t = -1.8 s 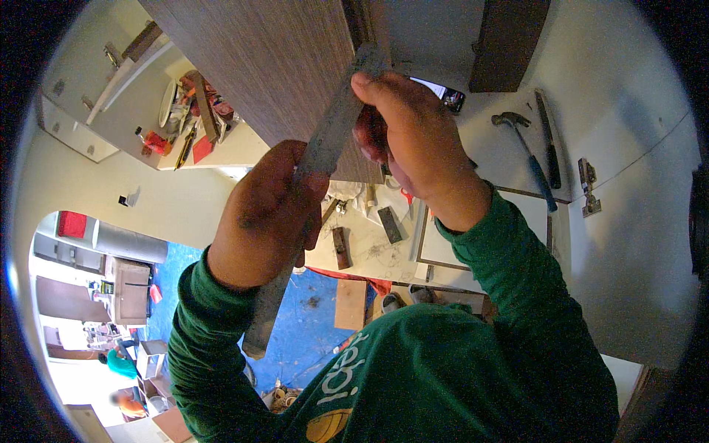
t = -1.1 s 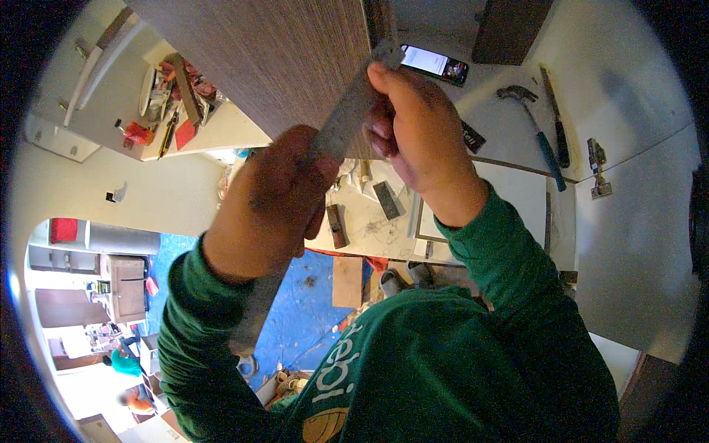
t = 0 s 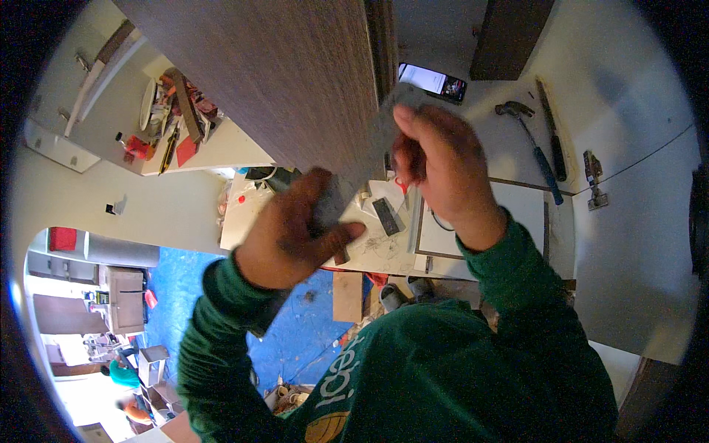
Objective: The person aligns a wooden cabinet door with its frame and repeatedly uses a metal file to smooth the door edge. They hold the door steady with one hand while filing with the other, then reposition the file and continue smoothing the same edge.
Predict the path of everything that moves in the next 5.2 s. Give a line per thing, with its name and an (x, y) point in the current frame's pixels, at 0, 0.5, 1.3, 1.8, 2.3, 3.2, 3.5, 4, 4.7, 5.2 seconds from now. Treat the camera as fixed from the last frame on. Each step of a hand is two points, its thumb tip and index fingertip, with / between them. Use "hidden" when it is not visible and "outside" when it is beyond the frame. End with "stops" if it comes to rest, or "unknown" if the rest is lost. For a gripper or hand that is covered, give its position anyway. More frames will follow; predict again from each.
flat steel ruler: (327, 208) (268, 151) (351, 250) (336, 209) (255, 119) (268, 116) (298, 184) (294, 197) (320, 214) (351, 246)
left hand: (359, 224)/(340, 188) (304, 159)/(288, 118) (367, 252)/(359, 247) (356, 215)/(340, 182) (298, 118)/(276, 78) (292, 148)/(279, 116) (324, 188)/(303, 168) (335, 194)/(303, 179) (357, 202)/(335, 186) (372, 236)/(358, 223)
right hand: (404, 110)/(409, 165) (392, 35)/(399, 83) (389, 201)/(393, 216) (417, 105)/(413, 129) outside/(437, 3) outside/(413, 23) (411, 69)/(421, 95) (397, 56)/(413, 89) (405, 80)/(414, 105) (400, 161)/(405, 178)

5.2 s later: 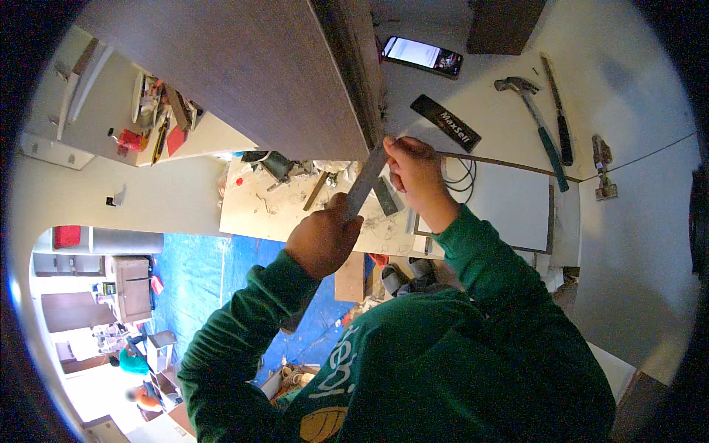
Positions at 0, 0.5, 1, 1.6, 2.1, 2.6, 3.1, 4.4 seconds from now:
flat steel ruler: (336, 233) (335, 264) (334, 262) (347, 231) (350, 226) (352, 218) (361, 226) (338, 261)
left hand: (357, 222)/(344, 208) (347, 276)/(333, 255) (347, 276)/(332, 262) (360, 231)/(357, 231) (359, 224)/(356, 232) (359, 228)/(354, 231) (364, 234)/(361, 237) (344, 273)/(342, 280)
right hand: (386, 141)/(392, 159) (391, 268)/(401, 275) (390, 278)/(395, 280) (372, 166)/(370, 191) (372, 179)/(368, 196) (368, 166)/(362, 187) (376, 181)/(374, 199) (383, 248)/(382, 238)

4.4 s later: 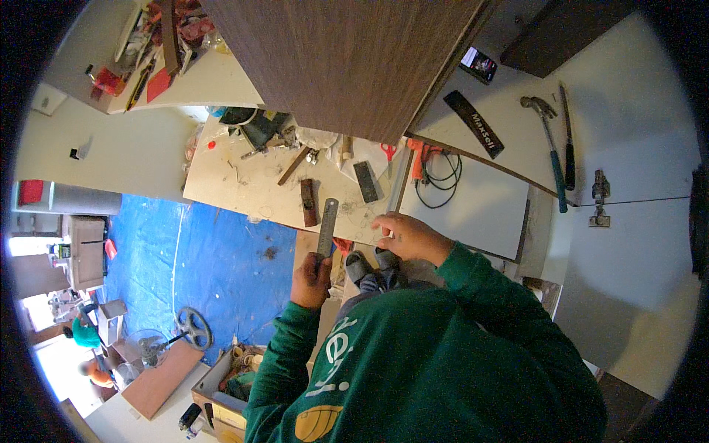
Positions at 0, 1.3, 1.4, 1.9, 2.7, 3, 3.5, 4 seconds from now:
flat steel ruler: (323, 246) (524, 16) (475, 1) (382, 39) (398, 145) (394, 91) (394, 133) (461, 41)
brown wood-grain cabinet door: (343, 55) (333, 3) outside (319, 13) (378, 69) stops
left hand: (330, 260)/(325, 267) (412, 148)/(361, 96) (440, 93)/(373, 24) (387, 144)/(340, 114) (349, 320)/(335, 322) (345, 286)/(340, 284) (378, 124)/(399, 147) (431, 33)/(430, 75)
right hand: (378, 238)/(377, 228) (549, 117)/(534, 102) (539, 94)/(525, 73) (505, 85)/(491, 49) (455, 136)/(425, 125) (459, 109)/(438, 87) (459, 129)/(460, 93) (517, 50)/(484, 70)

